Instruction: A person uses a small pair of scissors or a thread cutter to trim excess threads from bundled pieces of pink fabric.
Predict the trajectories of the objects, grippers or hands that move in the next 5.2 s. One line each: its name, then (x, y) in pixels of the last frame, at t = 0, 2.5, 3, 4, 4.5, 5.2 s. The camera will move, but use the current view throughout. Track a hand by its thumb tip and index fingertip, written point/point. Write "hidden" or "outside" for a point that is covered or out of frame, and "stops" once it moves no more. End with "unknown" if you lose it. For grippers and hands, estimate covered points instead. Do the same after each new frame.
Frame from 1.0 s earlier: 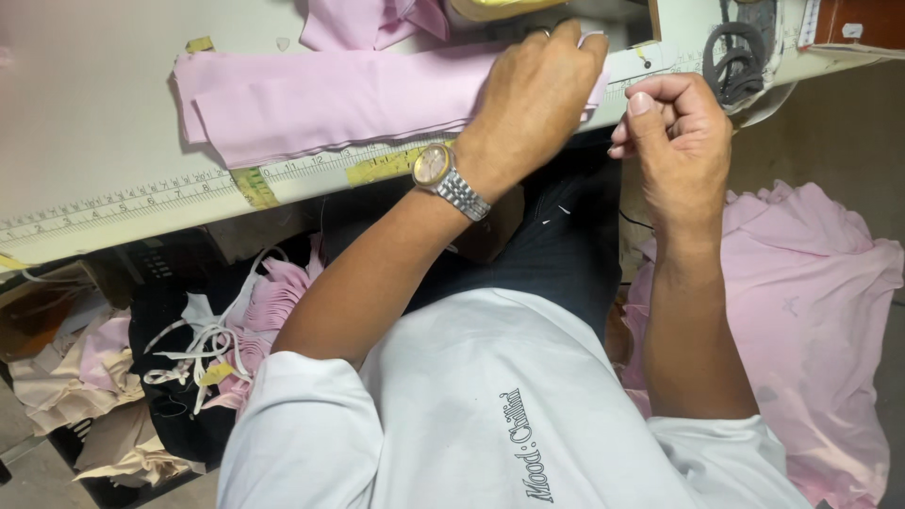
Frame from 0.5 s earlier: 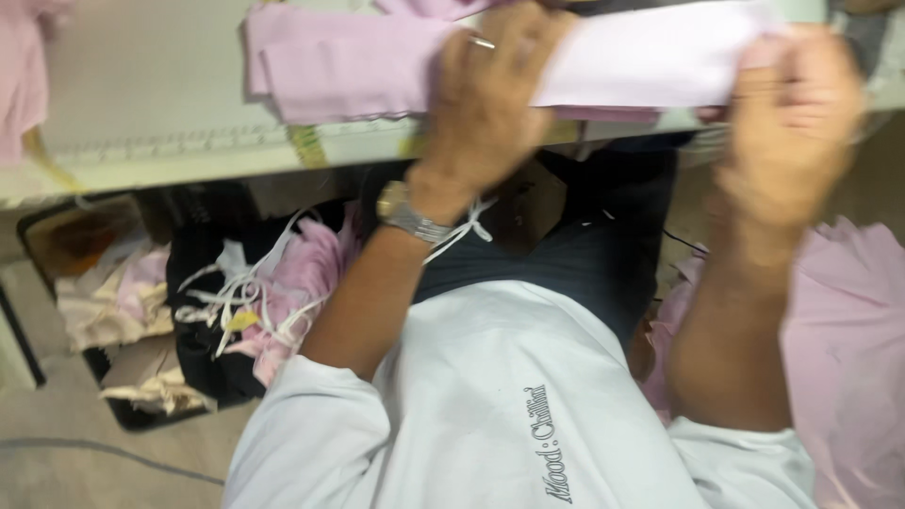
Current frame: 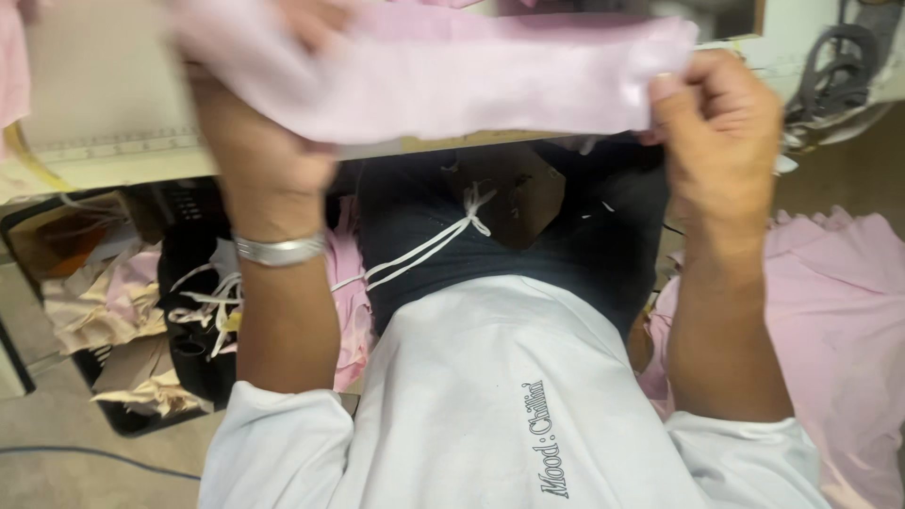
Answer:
pink fabric strip: hidden (570, 44) (586, 166) (657, 50) outside outside
pink fabric strip: hidden hidden (446, 62) (446, 62) (446, 62) (490, 58)
left hand: (316, 56)/(300, 51) (278, 78)/outside (601, 139)/(601, 132) (685, 1)/outside unknown

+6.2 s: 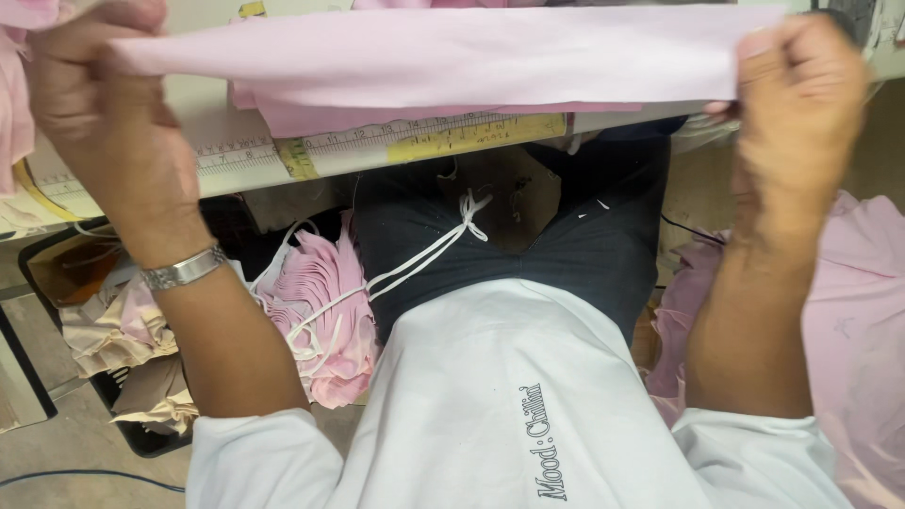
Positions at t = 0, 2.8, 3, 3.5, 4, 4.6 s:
pink fabric strip: (438, 57) outside outside hidden hidden hidden
pink fabric strip: hidden (510, 76) (453, 80) (563, 59) (412, 100) (569, 156)
left hand: (129, 52)/(119, 37) outside (647, 87)/(647, 64) (530, 102)/(552, 34) (199, 50)/(273, 57) (602, 123)/(581, 128)
right hand: (746, 34)/(745, 68) (745, 81)/(749, 76) (731, 73)/(726, 77) (699, 37)/(706, 100) (640, 83)/(643, 92) (604, 126)/(596, 118)

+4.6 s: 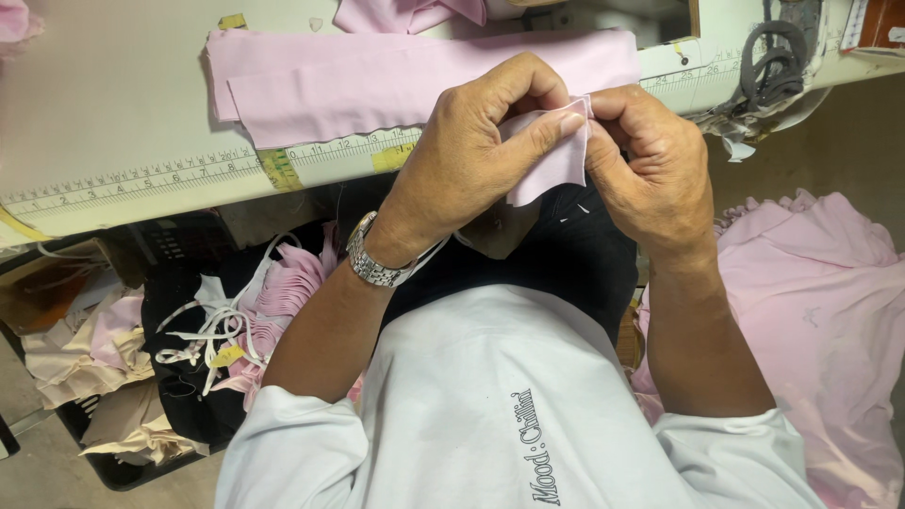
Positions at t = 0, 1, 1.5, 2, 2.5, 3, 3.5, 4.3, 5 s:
pink fabric strip: (549, 158) outside outside outside hidden hidden hidden hidden hidden
pink fabric strip: (410, 88) (410, 88) (410, 88) (436, 88) (506, 59) (414, 114) (542, 152) outside hidden
right hand: (580, 130)/(572, 122) outside (682, 61)/(688, 47) (709, 84)/(699, 89) (714, 14)/(714, 70) (597, 88)/(598, 92) (581, 125)/(571, 113) outside (675, 22)/(680, 15)

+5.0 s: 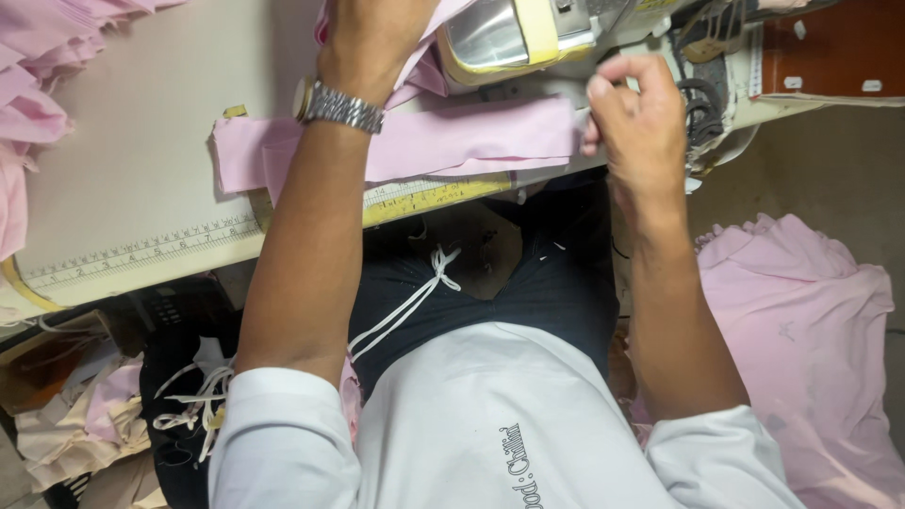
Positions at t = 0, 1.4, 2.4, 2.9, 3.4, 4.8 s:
pink fabric strip: (424, 141) (338, 173) (502, 201) (544, 54) (554, 53) (344, 77)
right hand: (597, 90)/(601, 85) (569, 135)/(573, 142) (537, 167)/(527, 164) (591, 38)/(595, 27) (594, 47)/(597, 15) (638, 113)/(644, 109)

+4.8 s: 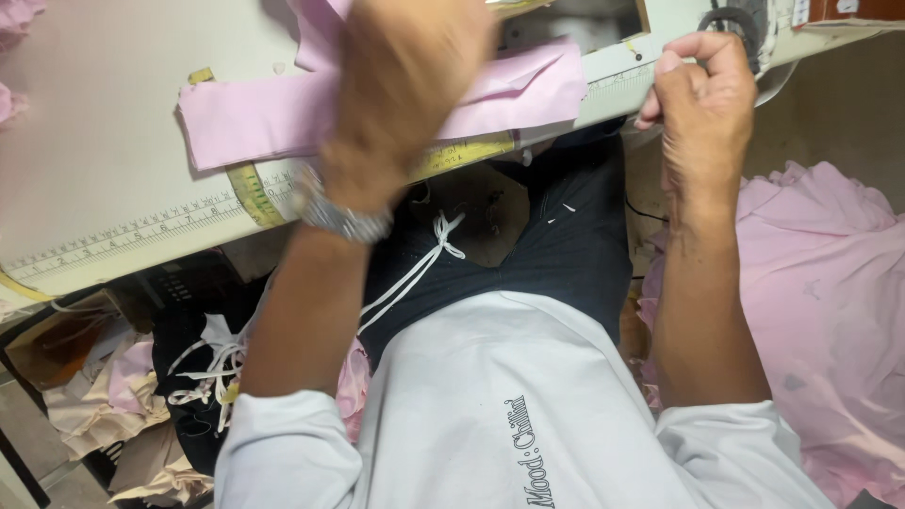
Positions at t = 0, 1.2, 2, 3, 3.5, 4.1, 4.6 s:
pink fabric strip: (325, 116) (333, 111) (500, 174) (553, 72) outside (322, 15) hidden
pink fabric strip: hidden hidden (354, 114) (354, 114) (354, 114) (354, 114) (389, 108)
right hand: (659, 57)/(667, 53) (610, 64)/(613, 73) (524, 138)/(517, 135) (593, 23)/(599, 21) outside (654, 72)/(660, 73) (627, 85)/(613, 97)

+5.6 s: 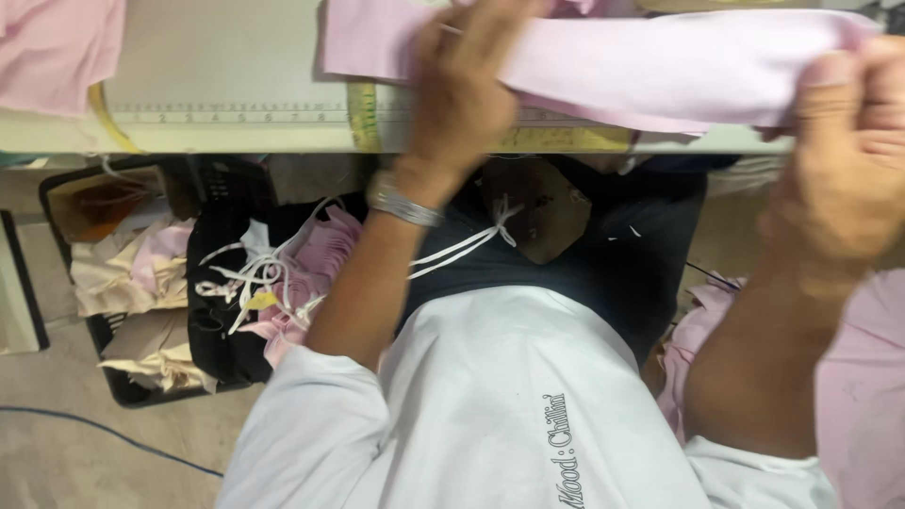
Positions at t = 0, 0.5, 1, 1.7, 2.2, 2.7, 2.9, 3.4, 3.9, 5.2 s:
pink fabric strip: (608, 68) (499, 107) (636, 173) (714, 78) outside outside outside outside hidden hidden
pink fabric strip: hidden hidden (540, 55) (540, 55) (540, 55) (540, 55) (540, 61) (536, 67) (494, 86) (782, 20)
left hand: (474, 77)/(542, 4) (519, 53)/(513, 45) (691, 127)/(667, 133) (777, 15)/(781, 17) outside unknown
right hand: (836, 66)/(830, 46) (701, 104)/(695, 116) (680, 142)/(668, 129) (812, 34)/(805, 32) outside (815, 105)/(822, 97) (807, 119)/(808, 116) (750, 95)/(736, 137) (732, 108)/(730, 116) (817, 12)/(824, 3)

